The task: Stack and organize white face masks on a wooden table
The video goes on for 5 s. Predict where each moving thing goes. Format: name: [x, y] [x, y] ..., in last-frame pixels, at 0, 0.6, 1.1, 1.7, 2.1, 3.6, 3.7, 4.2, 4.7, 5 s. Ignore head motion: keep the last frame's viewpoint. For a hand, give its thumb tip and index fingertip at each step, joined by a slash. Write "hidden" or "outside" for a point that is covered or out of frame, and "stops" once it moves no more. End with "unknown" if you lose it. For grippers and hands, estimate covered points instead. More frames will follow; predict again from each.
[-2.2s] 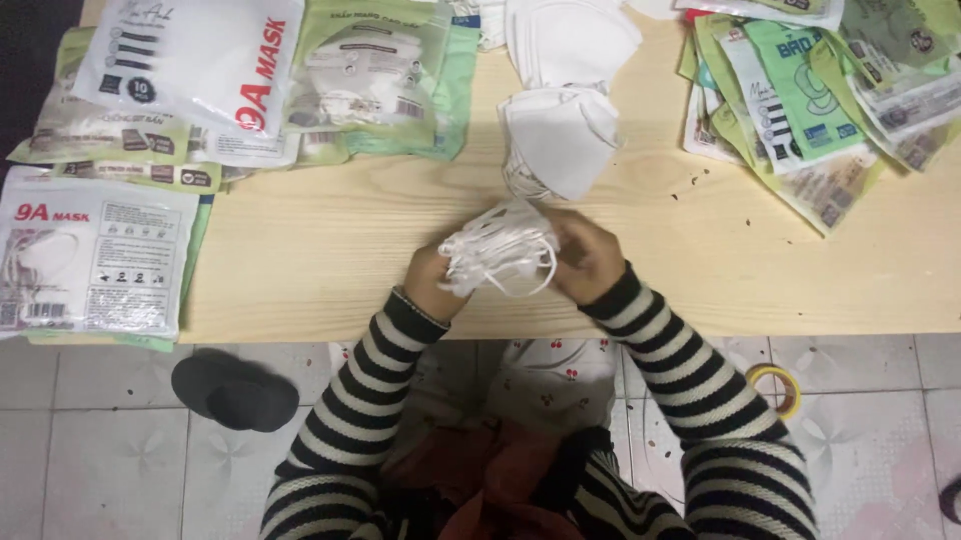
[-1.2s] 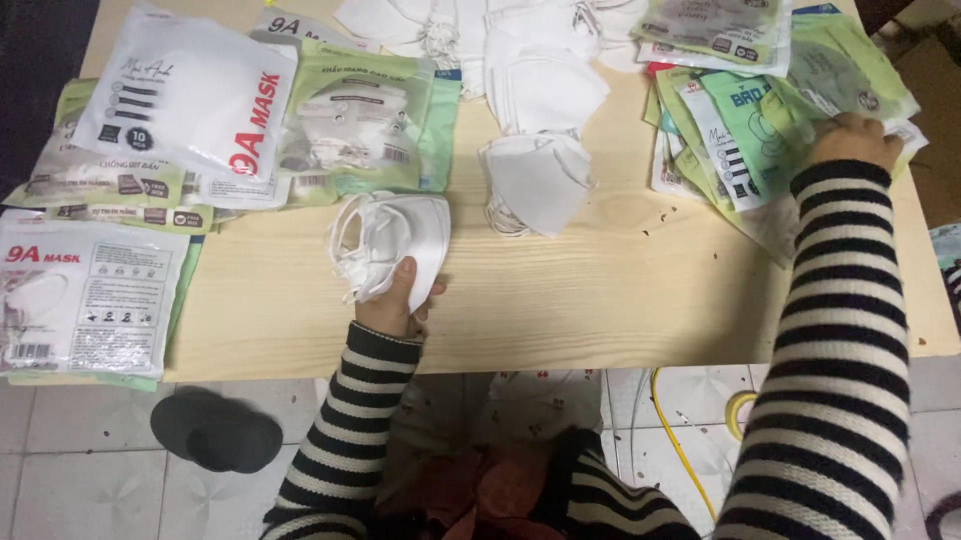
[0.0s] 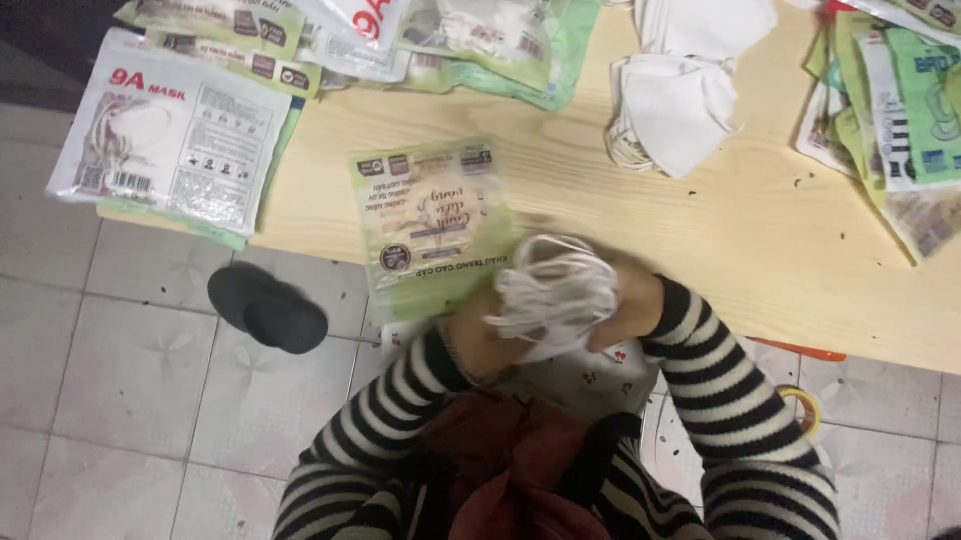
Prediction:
bundle of white masks: [553, 295] [657, 226] [651, 225] [652, 232] [568, 245] [473, 263] [473, 261] outside outside outside
light green mask pouch: [432, 228] [434, 223] [442, 180] [389, 192] [408, 187] [492, 260] [497, 254] [340, 1] [351, 3] [351, 3]
stack of folded white masks: hidden hidden hidden hidden hidden hidden hidden [663, 107] [670, 105] [638, 140]
left hand: [546, 303]/[536, 270] [424, 186]/[399, 141] [382, 160]/[372, 150] [480, 240]/[452, 195] [467, 227]/[453, 197] [450, 270]/[424, 195] [451, 268]/[443, 233] outside/[249, 40] [532, 117]/[533, 96] [530, 119]/[543, 109]
right hand: [578, 345]/[538, 272] [636, 246]/[645, 184] [649, 230]/[673, 182] [634, 228]/[660, 181] [562, 250]/[566, 240] [526, 188]/[526, 174] [546, 176]/[546, 161] [687, 112]/[692, 108] [677, 140]/[670, 117] [682, 125]/[677, 112]

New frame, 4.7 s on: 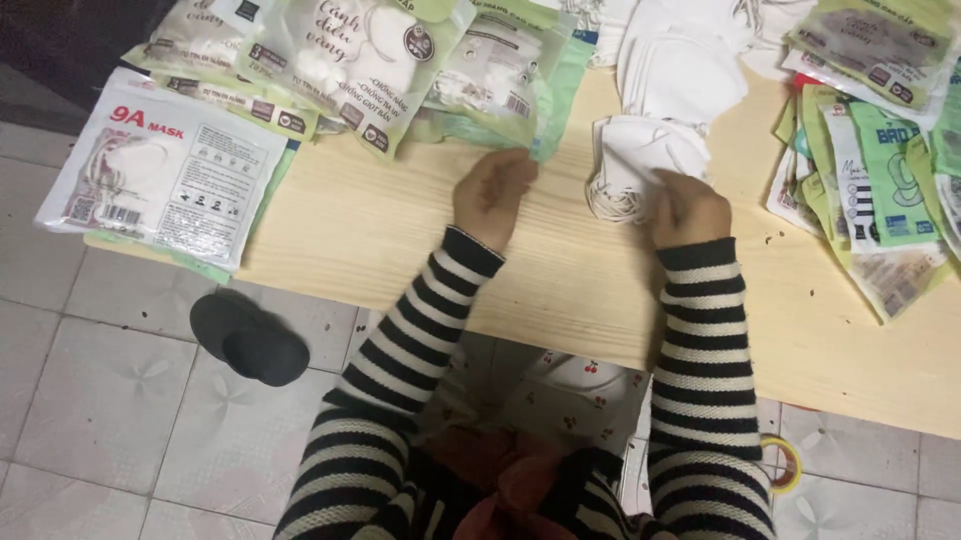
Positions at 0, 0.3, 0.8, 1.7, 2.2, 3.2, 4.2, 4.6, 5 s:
stack of folded white masks: [653, 162] [623, 194] [570, 224] [542, 220] [540, 217] [545, 228] [554, 229] [543, 227] [556, 234]
folded white mask: hidden hidden [645, 154] [637, 173] [645, 170] [562, 225] hidden hidden hidden
folded white mask: hidden hidden hidden hidden hidden [660, 158] [648, 179] [619, 205] [560, 234]
left hand: [524, 170]/[526, 151] [522, 172]/[535, 163] [591, 269]/[580, 184] [514, 178]/[521, 176] [509, 182]/[519, 169] [515, 177]/[531, 170] [524, 189]/[538, 184] [521, 184]/[535, 178] [527, 184]/[547, 182]
right hand: [661, 195]/[654, 173] [664, 183]/[659, 171] [589, 193]/[579, 176] [644, 180]/[670, 142] [674, 151]/[685, 146] [576, 195]/[582, 189] [659, 170]/[679, 155] [629, 169]/[640, 161] [565, 205]/[574, 199]

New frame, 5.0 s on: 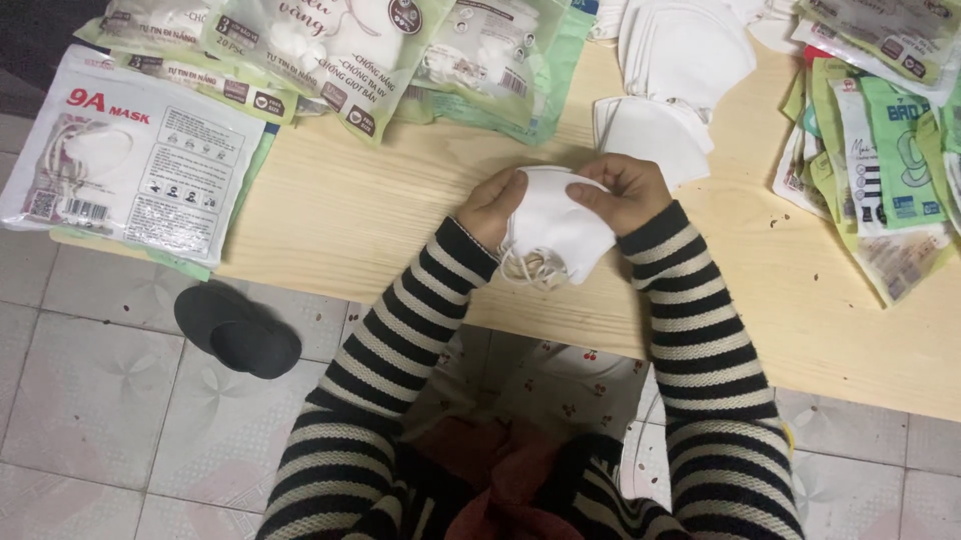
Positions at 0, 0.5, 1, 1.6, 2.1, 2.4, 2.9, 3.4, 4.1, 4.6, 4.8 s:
stack of folded white masks: [556, 222] [559, 220] [559, 219] [557, 218] [550, 216] [538, 210] [546, 210] [557, 215] [543, 221] [564, 220] [564, 221]
folded white mask: [661, 138] [661, 138] [641, 147] [650, 150] [668, 142] [617, 185] [549, 207] hidden hidden hidden hidden
folded white mask: hidden hidden hidden hidden hidden hidden [663, 143] [645, 149] [586, 218] hidden hidden
folded white mask: hidden hidden hidden hidden hidden hidden hidden hidden [658, 126] [658, 126] [639, 143]
left hand: [524, 169]/[545, 167] [534, 182]/[545, 165] [528, 179]/[541, 164] [528, 181]/[538, 166] [521, 178]/[531, 168] [510, 166]/[522, 154] [514, 165]/[525, 157] [523, 175]/[532, 159] [520, 173]/[533, 159] [537, 186]/[541, 166] [535, 186]/[541, 165]
right hand: [565, 191]/[574, 184] [639, 138]/[645, 131] [646, 153]/[685, 131] [657, 152]/[692, 131] [712, 115]/[717, 118] [641, 143]/[645, 137] [578, 168]/[581, 167] [654, 158]/[692, 121] [592, 185]/[599, 175] [614, 152]/[618, 144] [660, 138]/[683, 115]

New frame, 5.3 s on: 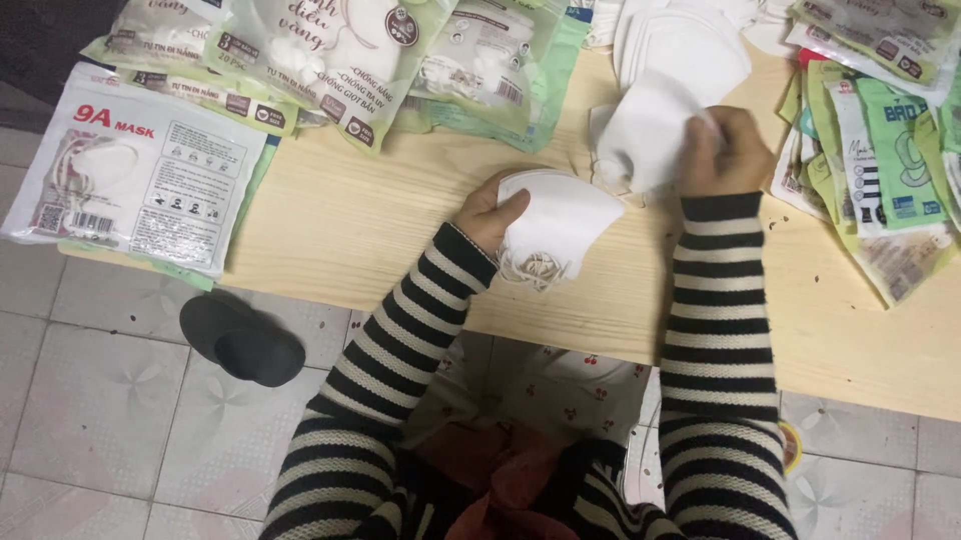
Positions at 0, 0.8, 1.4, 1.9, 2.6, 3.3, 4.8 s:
folded white mask: [652, 135] [556, 214] hidden hidden hidden hidden hidden
folded white mask: hidden [642, 128] [620, 174] [629, 174] [634, 165] [637, 163] [560, 222]
left hand: [528, 185]/[532, 166] [526, 186]/[530, 163] [531, 190]/[536, 165] [531, 193]/[535, 170] [528, 190]/[533, 169] [524, 198]/[521, 160] [535, 185]/[542, 202]
right hand: [696, 109]/[700, 114] [592, 163]/[588, 161] [632, 161]/[655, 150] [656, 162]/[660, 148] [663, 158]/[676, 137] [656, 163]/[680, 141] [649, 149]/[651, 141]

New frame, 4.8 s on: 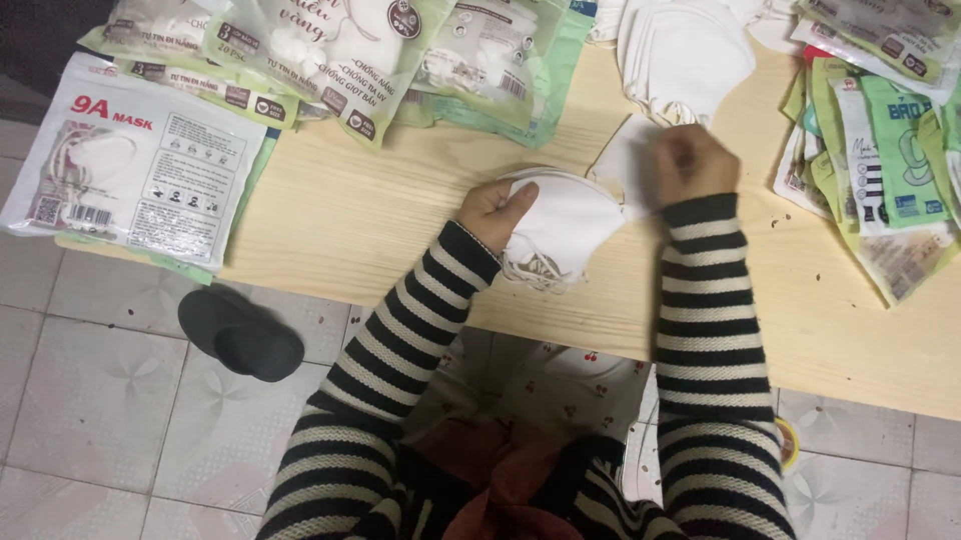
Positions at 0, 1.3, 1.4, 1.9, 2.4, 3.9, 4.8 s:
folded white mask: [625, 158] [571, 219] hidden hidden hidden hidden hidden
small pile of white masks: [686, 58] [686, 58] [686, 58] [664, 72] [650, 153] [647, 133] [647, 133]
left hand: [538, 182]/[545, 199] [543, 177]/[553, 197] [537, 187]/[553, 188] [535, 191]/[548, 197] [543, 181]/[551, 193] [540, 188]/[541, 174] [534, 171]/[552, 188]
right hand: [653, 146]/[654, 138] [633, 125]/[636, 113] [671, 90]/[679, 74] [657, 91]/[714, 33] [667, 157]/[692, 119] [662, 134]/[674, 130] [622, 175]/[635, 158]

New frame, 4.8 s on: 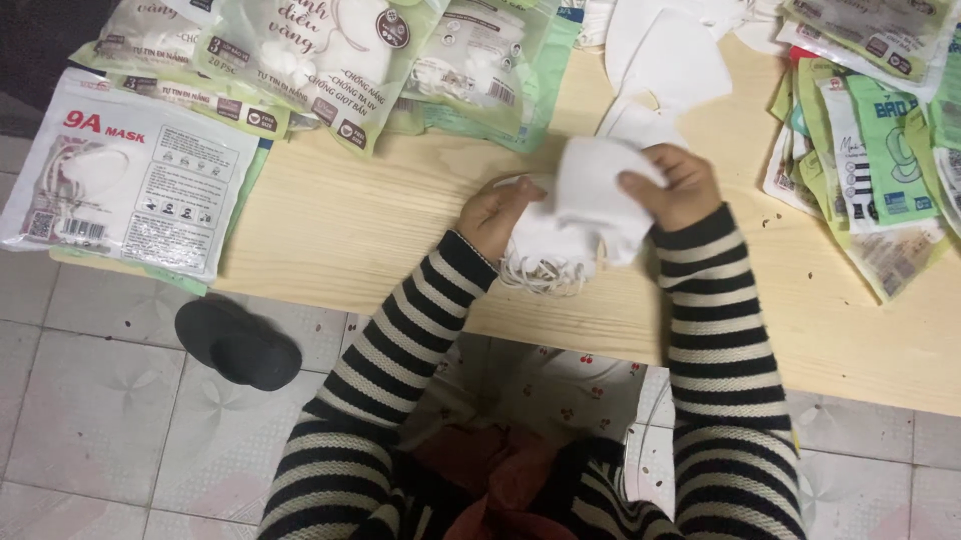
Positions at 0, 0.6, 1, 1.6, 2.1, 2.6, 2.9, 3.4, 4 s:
small pile of white masks: [634, 123] [634, 123] [640, 151] [586, 201] [566, 220] [585, 218] [557, 225] hidden hidden
folded white mask: [604, 195] [564, 225] hidden hidden hidden hidden hidden hidden hidden
left hand: [523, 178]/[542, 194] [524, 197]/[529, 207] [532, 190]/[539, 201] [520, 182]/[534, 194] [521, 188]/[530, 189] [516, 187]/[534, 182] [536, 201]/[535, 193] [523, 206]/[530, 198] [528, 206]/[532, 203]
right hand: [610, 179]/[623, 163] [643, 155]/[679, 124] [669, 149]/[687, 130] [602, 176]/[615, 152] [585, 189]/[590, 176] [605, 177]/[609, 173] [576, 194]/[578, 182] [639, 72]/outside [658, 54]/[689, 10]

